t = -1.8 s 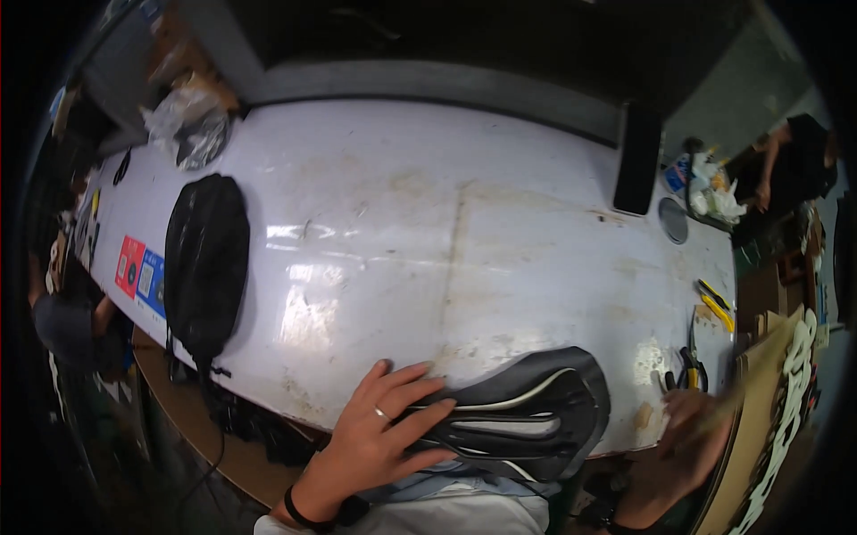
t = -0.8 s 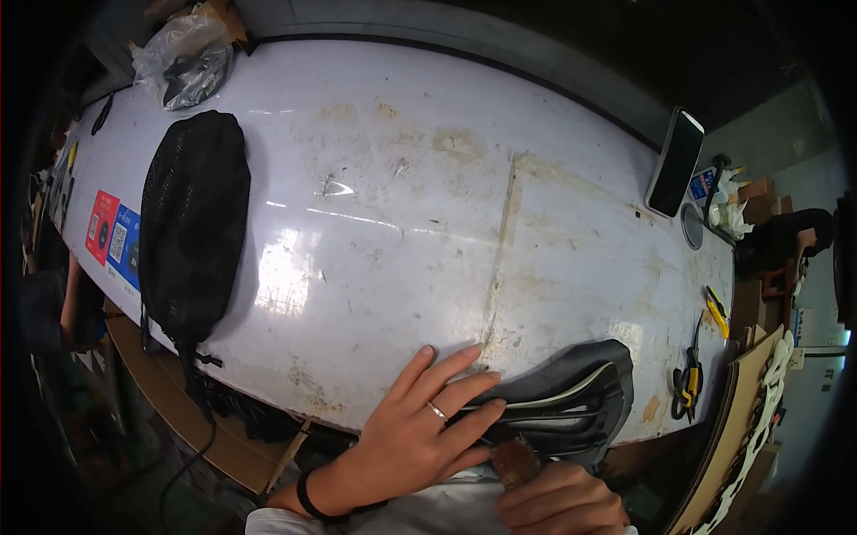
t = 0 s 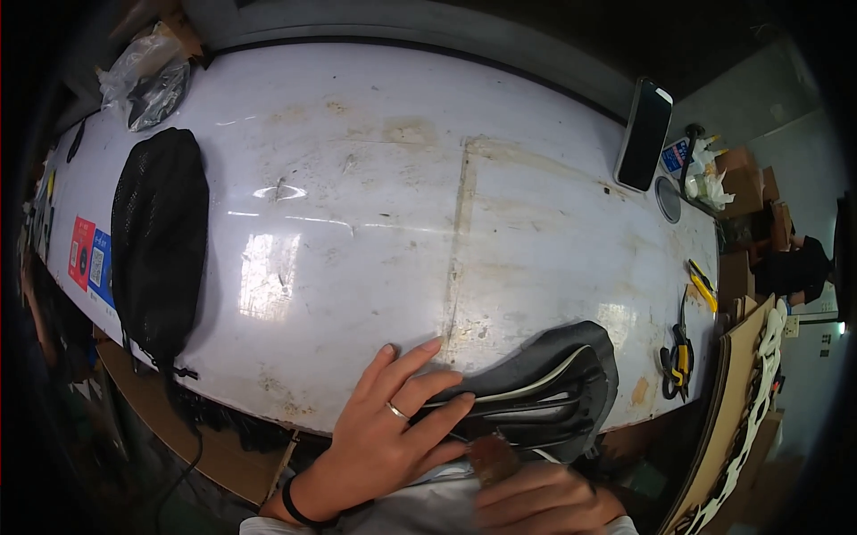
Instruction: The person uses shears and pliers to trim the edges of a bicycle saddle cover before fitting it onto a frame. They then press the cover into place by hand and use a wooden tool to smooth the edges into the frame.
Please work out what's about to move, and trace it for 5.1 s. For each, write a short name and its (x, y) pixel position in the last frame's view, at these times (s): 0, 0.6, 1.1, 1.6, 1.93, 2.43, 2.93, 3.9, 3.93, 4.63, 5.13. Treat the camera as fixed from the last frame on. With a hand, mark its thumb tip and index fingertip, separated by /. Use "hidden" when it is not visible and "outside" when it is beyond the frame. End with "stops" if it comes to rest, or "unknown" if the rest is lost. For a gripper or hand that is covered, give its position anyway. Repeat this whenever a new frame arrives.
black bicycle saddle with loose cover edges: (525, 404) (535, 399) (534, 398) (521, 396) (480, 406) (472, 403) (501, 395) (539, 397) (541, 396) (560, 397) (553, 398)
flat wooden smoothing tool: (501, 471) (609, 453) (615, 445) (652, 406) (603, 381) (597, 379) (618, 406) (669, 411) (671, 409) (636, 423) (619, 419)
left hand: (462, 450)/(467, 407) (467, 449)/(466, 404) (458, 451)/(462, 406) (470, 445)/(471, 399) (476, 444)/(473, 399) (476, 444)/(468, 406) (473, 446)/(471, 402) (461, 453)/(453, 405) (462, 452)/(453, 404) (458, 453)/(433, 399) (450, 455)/(427, 401)
right hand: outside (636, 515)/(634, 496) (652, 514)/(656, 489) (719, 396)/(657, 402) (540, 401)/(550, 379) (517, 387)/(536, 370) (526, 449)/(546, 417) (676, 451)/(665, 425) (690, 439)/(671, 421) (707, 398)/(709, 379) (690, 389)/(687, 381)

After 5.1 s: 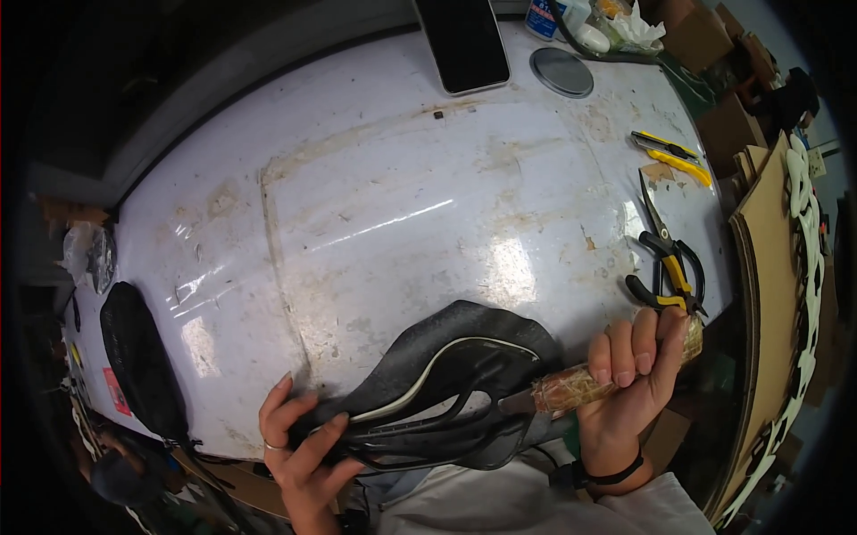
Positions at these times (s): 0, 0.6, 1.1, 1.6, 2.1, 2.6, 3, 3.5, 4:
black bicycle saddle with loose cover edges: (435, 401) (444, 395) (393, 337) (389, 365) (324, 180) outside stops
black bicycle saddle with loose cover edges: hidden hidden (147, 63) (147, 63) (147, 63) (147, 63) (144, 67) (111, 98) outside
flat wooden smoothing tool: (603, 376) (656, 383) (569, 241) stops
left hand: (380, 465)/(339, 419) (377, 452)/(336, 411) (338, 419)/(303, 391) (269, 427)/(263, 387) (184, 282)/(208, 247) (233, 43)/(238, 48) (176, 97)/(174, 91) (159, 147)/(139, 145) (246, 384)/(211, 350)
right hand: (686, 318)/(672, 313) (746, 361)/(713, 368) (414, 415)/(416, 390) (431, 474)/(413, 466) (573, 400)/(606, 373) (572, 353)/(586, 359) (566, 352)/(577, 358) (563, 348)/(574, 351) (562, 330)/(567, 328)

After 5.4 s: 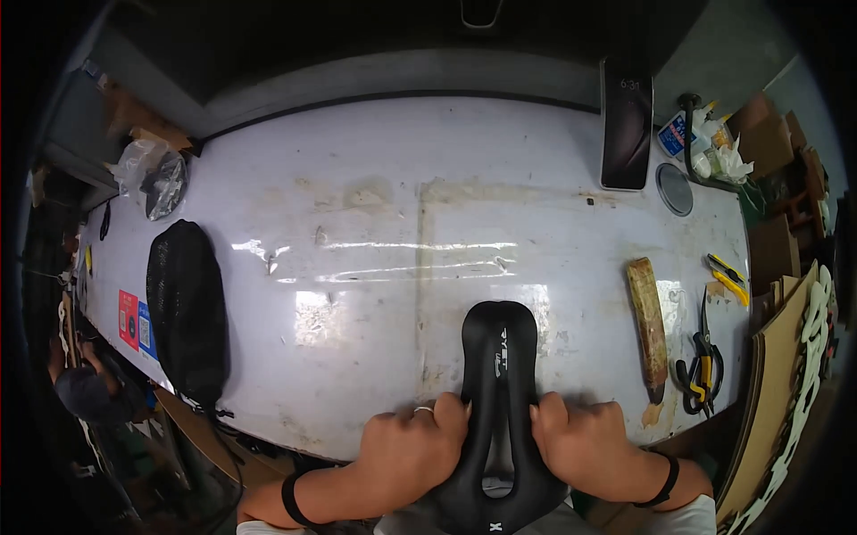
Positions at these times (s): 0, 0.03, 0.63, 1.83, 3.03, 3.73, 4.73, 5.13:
black bicycle saddle with loose cover edges: (499, 421) (498, 420) (499, 432) (508, 465) (508, 453) (504, 413) (480, 411) (474, 398)
left hand: (462, 413)/(438, 428) (463, 414)/(438, 429) (453, 402)/(436, 423) (553, 431)/(588, 372) (454, 473)/(500, 465) (485, 444)/(491, 429) (507, 443)/(498, 439) (500, 446)/(497, 438)
right hand: (531, 416)/(553, 425) (531, 417)/(552, 425) (526, 408)/(547, 420) (583, 488)/(534, 461) (578, 492)/(561, 436) (545, 452)/(548, 451) (542, 428)/(559, 421) (553, 435)/(560, 443)

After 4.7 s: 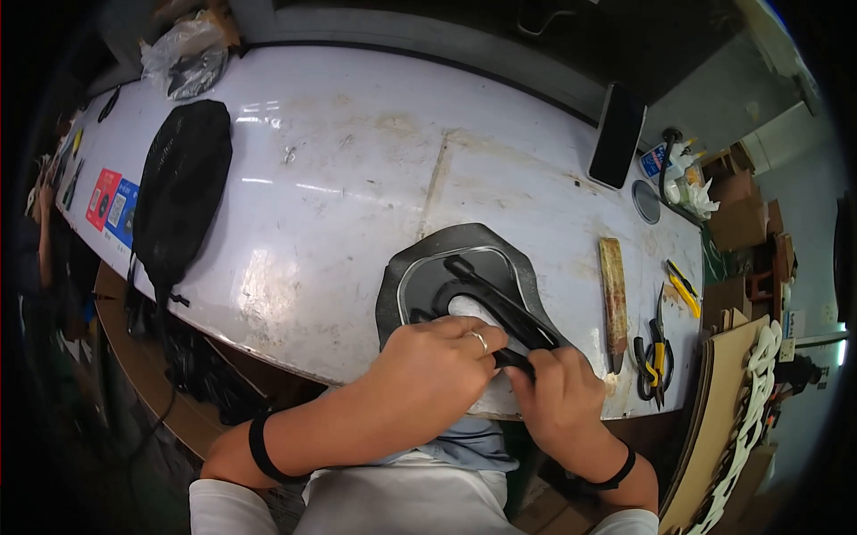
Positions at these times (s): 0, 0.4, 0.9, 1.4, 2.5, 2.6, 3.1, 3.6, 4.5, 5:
black bicycle saddle with loose cover edges: (475, 310) (476, 306) (473, 303) (473, 276) (477, 302) (472, 302) (472, 303) (470, 302) (478, 296) (476, 305)
left hand: (483, 372)/(475, 365) (475, 375)/(475, 363) (467, 374)/(482, 360) (493, 359)/(489, 336) (505, 390)/(508, 369) (498, 388)/(500, 371) (507, 389)/(516, 369) (516, 397)/(527, 375) (464, 352)/(479, 336) (474, 376)/(474, 353)
right hand: (513, 368)/(534, 358) (523, 379)/(532, 383) (522, 372)/(537, 358) (545, 367)/(574, 368) (547, 374)/(571, 394) (549, 381)/(563, 398) (561, 389)/(564, 386) (555, 379)/(572, 384) (524, 356)/(534, 333) (515, 367)/(529, 355)

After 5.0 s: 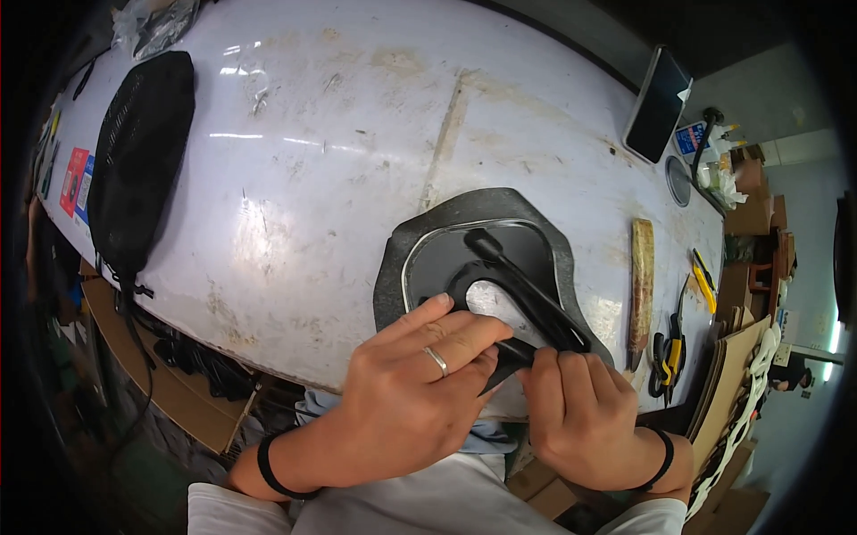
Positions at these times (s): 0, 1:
left hand: (484, 381)/(487, 358) (478, 373)/(505, 364)

